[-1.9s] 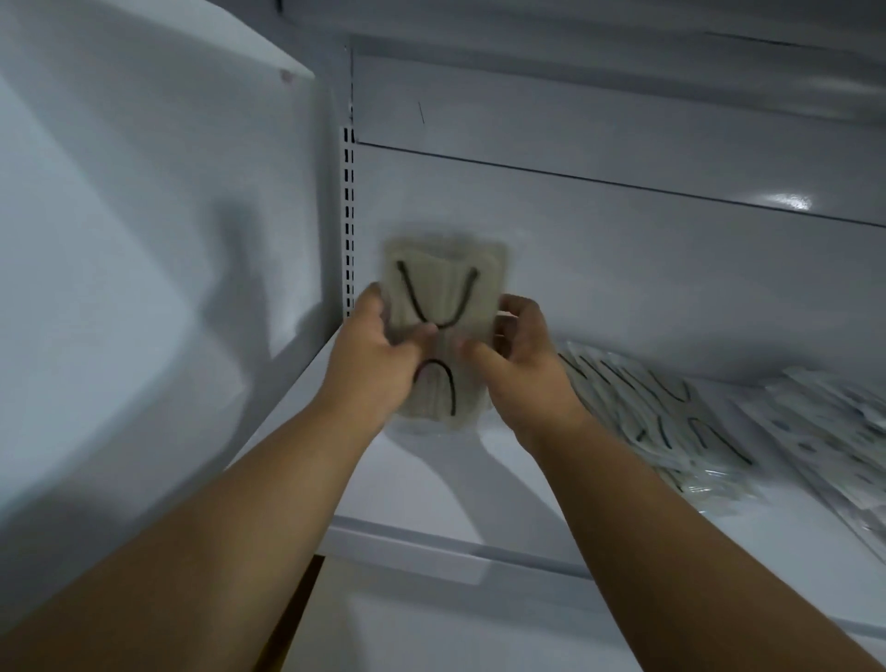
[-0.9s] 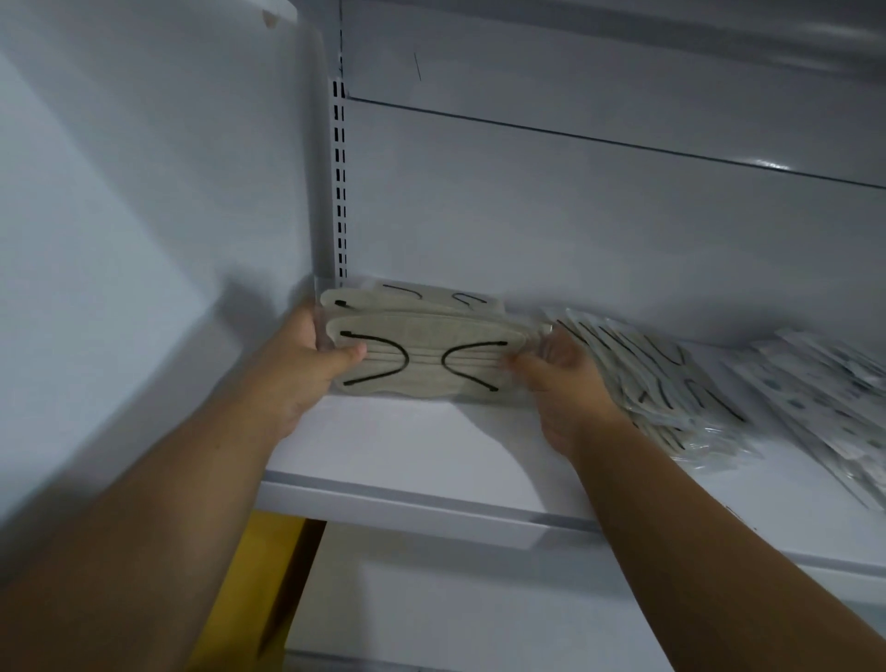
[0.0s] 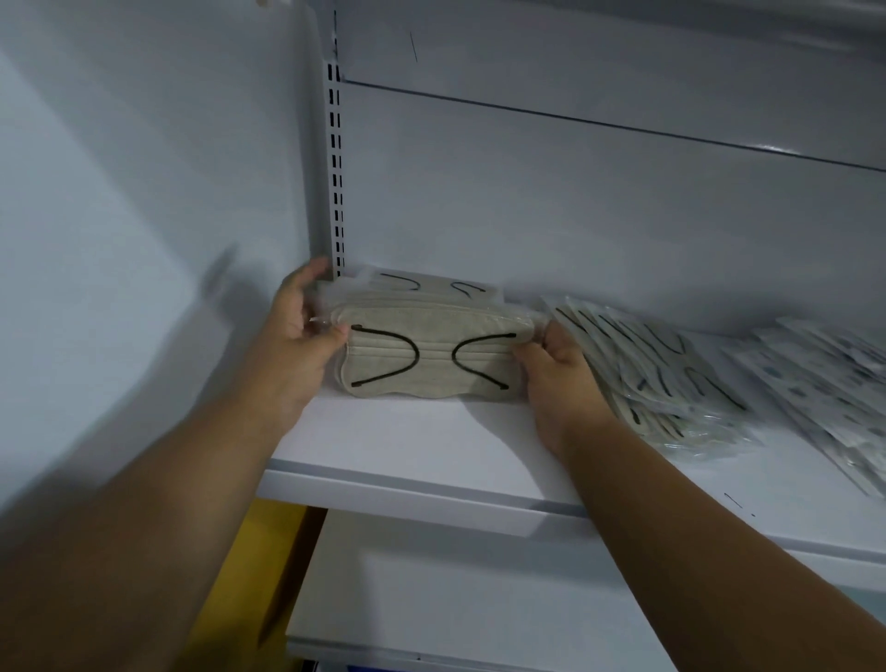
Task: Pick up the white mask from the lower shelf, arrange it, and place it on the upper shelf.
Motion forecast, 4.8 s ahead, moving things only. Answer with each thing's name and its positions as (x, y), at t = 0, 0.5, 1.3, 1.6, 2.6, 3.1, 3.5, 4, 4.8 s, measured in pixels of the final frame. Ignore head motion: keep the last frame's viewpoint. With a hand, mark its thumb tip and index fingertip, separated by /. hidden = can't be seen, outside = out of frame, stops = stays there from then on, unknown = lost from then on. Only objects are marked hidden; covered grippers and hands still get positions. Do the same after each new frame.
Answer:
bundle of wrapped white masks with black loops: (431, 352) (433, 346) (425, 338) (429, 335) (411, 332) stops
bundle of wrapped white masks with black loops: (623, 360) (623, 360) (623, 360) (623, 360) (639, 358) (650, 345) (660, 342) (650, 343) (647, 342)
left hand: (345, 332)/(342, 275) (344, 308)/(347, 327) (348, 305)/(361, 305) (368, 291)/(369, 289) (613, 336)/(593, 348) (609, 318)/(599, 343) (638, 351)/(621, 347) (626, 356)/(622, 337) (627, 351)/(611, 326)
right hand: (511, 345)/(509, 347) (527, 338)/(514, 352) (503, 321)/(506, 320) (511, 300)/(523, 299) (640, 343)/(625, 340) (654, 349)/(635, 346) (666, 341)/(652, 336) (666, 334)/(660, 339) (668, 337)/(657, 356)

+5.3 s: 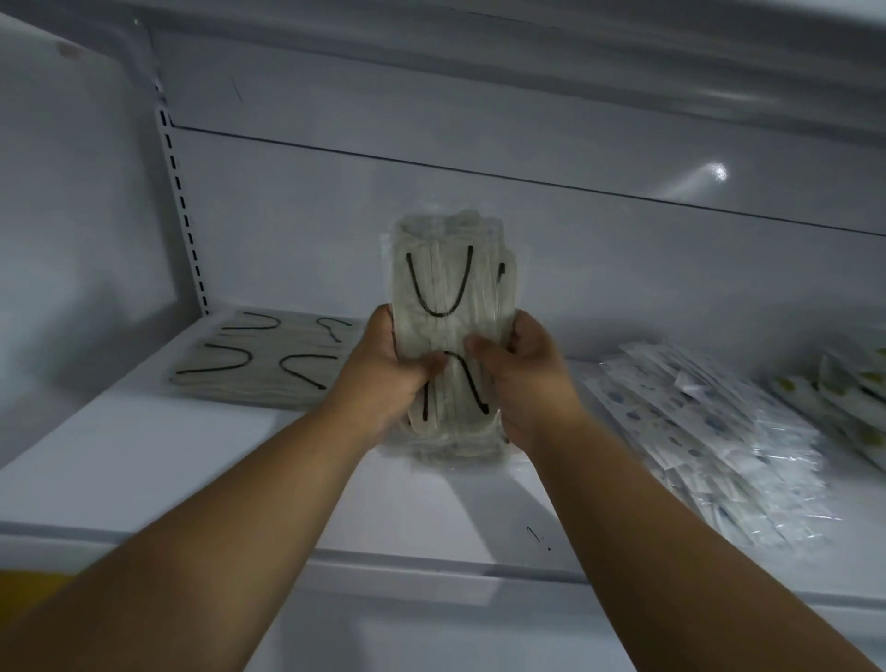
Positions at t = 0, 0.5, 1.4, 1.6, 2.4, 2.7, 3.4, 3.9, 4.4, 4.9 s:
bundle of wrapped white masks with black loops: (451, 333) (388, 365) (277, 410) (271, 424) (233, 343) (265, 337) (234, 415) (236, 433) (256, 391) (278, 345)
left hand: (452, 350)/(426, 313) (378, 380)/(361, 342) (203, 422)/(183, 403) (204, 434)/(188, 379) (148, 328)/(97, 266) (140, 368)/(148, 348) (154, 390)/(137, 330) (154, 422)/(135, 373) (152, 384)/(155, 362) (187, 330)/(191, 301)
right hand: (467, 339)/(475, 325) (387, 380)/(404, 355) (357, 400)/(368, 390) (343, 418)/(356, 402) (228, 299)/(242, 287) (265, 306)/(292, 292) (320, 428)/(326, 398) (333, 428)/(347, 386) (344, 383)/(348, 403) (348, 331)/(364, 325)

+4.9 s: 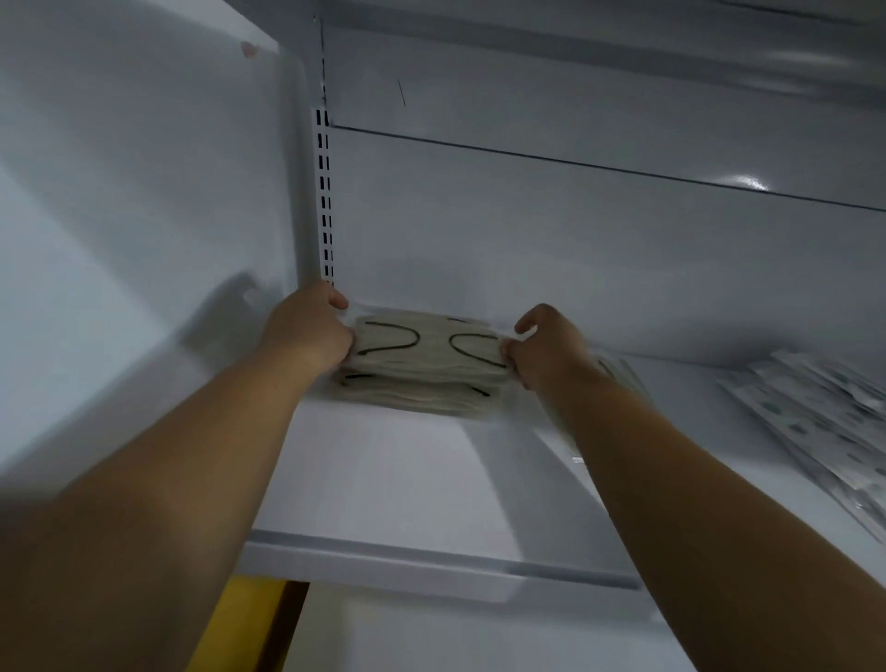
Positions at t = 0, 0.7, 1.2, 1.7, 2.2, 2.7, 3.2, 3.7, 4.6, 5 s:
bundle of wrapped white masks with black loops: (623, 378) (623, 378) (603, 402) (634, 397) (692, 369) (741, 396) (655, 345) (624, 454) (635, 462) (530, 346)
left hand: (345, 333)/(345, 303) (335, 332)/(352, 306) (520, 396)/(528, 387) (613, 393)/(606, 397) (643, 401)/(645, 369) (678, 397)/(651, 343) (597, 361)/(587, 339) (526, 450)/(501, 389) (491, 430)/(499, 441) (406, 318)/(408, 306)
right hand: (502, 336)/(518, 330) (506, 327)/(517, 328) (593, 400)/(614, 383) (633, 392)/(635, 402) (673, 371)/(669, 354) (705, 388)/(692, 362) (681, 419)/(662, 411) (675, 449)/(681, 416) (691, 452)/(677, 450) (599, 352)/(612, 347)

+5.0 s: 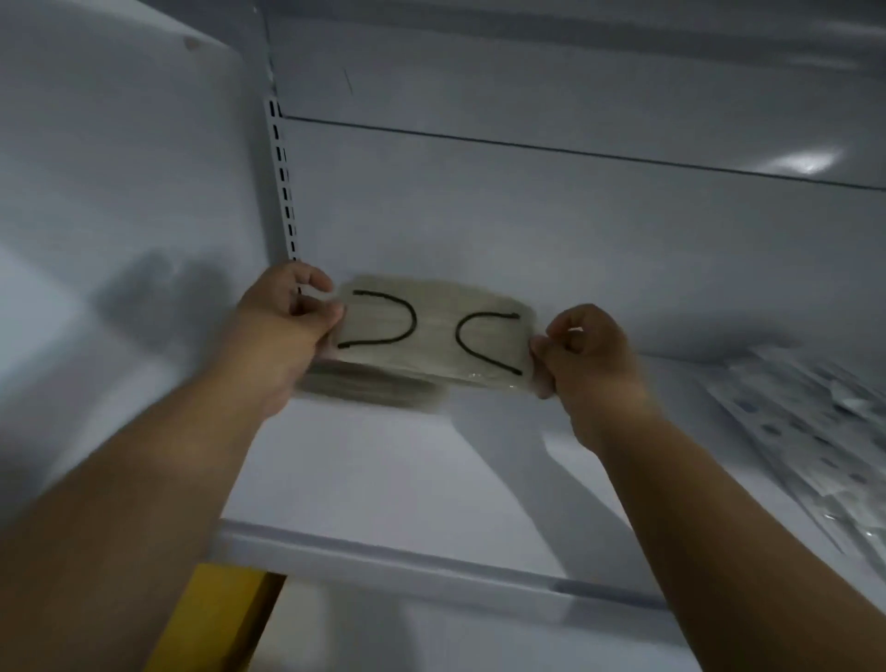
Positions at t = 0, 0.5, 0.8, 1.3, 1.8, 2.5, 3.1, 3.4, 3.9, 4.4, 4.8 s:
bundle of wrapped white masks with black loops: (371, 380) (371, 380) (371, 380) (371, 380) (371, 380) (362, 354) (357, 352) (355, 357) (357, 351) stops
bundle of wrapped white masks with black loops: (433, 333) (374, 278) (361, 287) (351, 284) (341, 283) (324, 287) stops
left hand: (335, 305)/(332, 293) (344, 292)/(344, 278) (337, 307)/(337, 299) (335, 284)/(338, 274) (348, 290)/(360, 287) (308, 341)/(320, 330) (329, 387)/(318, 323) (363, 395)/(355, 307) (361, 400)/(346, 315) (324, 380)/(299, 304) (323, 373)/(299, 309)
right hand: (538, 342)/(548, 337) (457, 308)/(461, 308) (447, 320)/(449, 321) (417, 294)/(429, 277) (402, 299)/(401, 286) (407, 351)/(435, 340) (371, 381)/(423, 331) (352, 316)/(383, 290) (356, 310)/(379, 310) (376, 402)/(423, 329) (389, 383)/(445, 322)

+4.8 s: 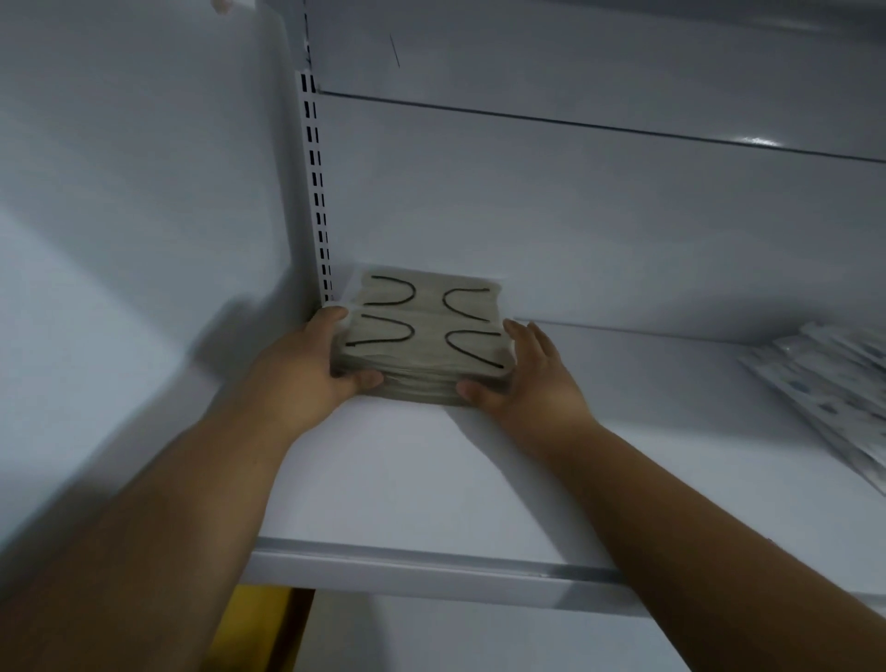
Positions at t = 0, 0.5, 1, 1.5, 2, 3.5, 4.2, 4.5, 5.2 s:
single wrapped white mask with black loops: (426, 339) (425, 337) (424, 339) (427, 326) (433, 273) (430, 292) stops
left hand: (384, 376)/(347, 307) (375, 346)/(352, 314) (347, 334)/(324, 324) (332, 307)/(323, 329) (340, 252)/(329, 280) (401, 367)/(405, 318) (418, 316)/(412, 289) (414, 286)/(414, 268) (349, 275)/(336, 271)
right hand: (459, 384)/(506, 315) (500, 312)/(510, 326) (495, 344)/(530, 329) (530, 332)/(536, 356) (528, 278)/(530, 296) (435, 377)/(443, 319) (430, 317)/(450, 293) (432, 287)/(445, 285) (509, 280)/(530, 277)

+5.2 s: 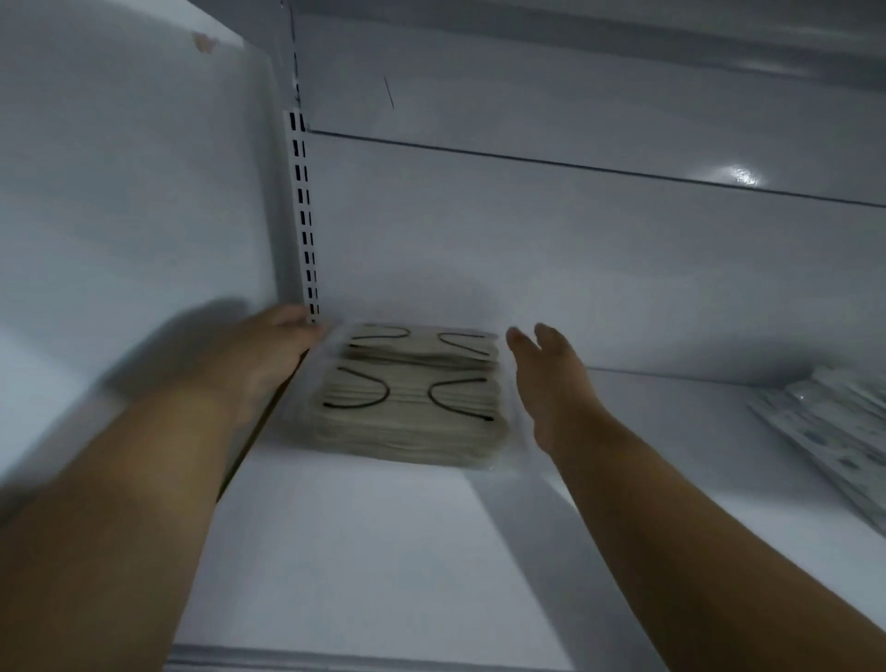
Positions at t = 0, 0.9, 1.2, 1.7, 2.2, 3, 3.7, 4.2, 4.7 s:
left hand: (337, 322)/(324, 314) (345, 387)/(329, 348) (356, 383)/(358, 340) (375, 368)/(389, 355) (375, 349)/(386, 341) (387, 348)/(388, 325) (358, 324)/(371, 320) (381, 412)/(373, 385) (402, 442)/(397, 391)
right hand: (509, 326)/(530, 321) (483, 380)/(496, 378) (474, 381)/(482, 347) (452, 379)/(455, 376) (453, 379)/(458, 374) (450, 350)/(454, 320) (463, 316)/(464, 322) (437, 424)/(443, 423) (438, 439)/(443, 402)

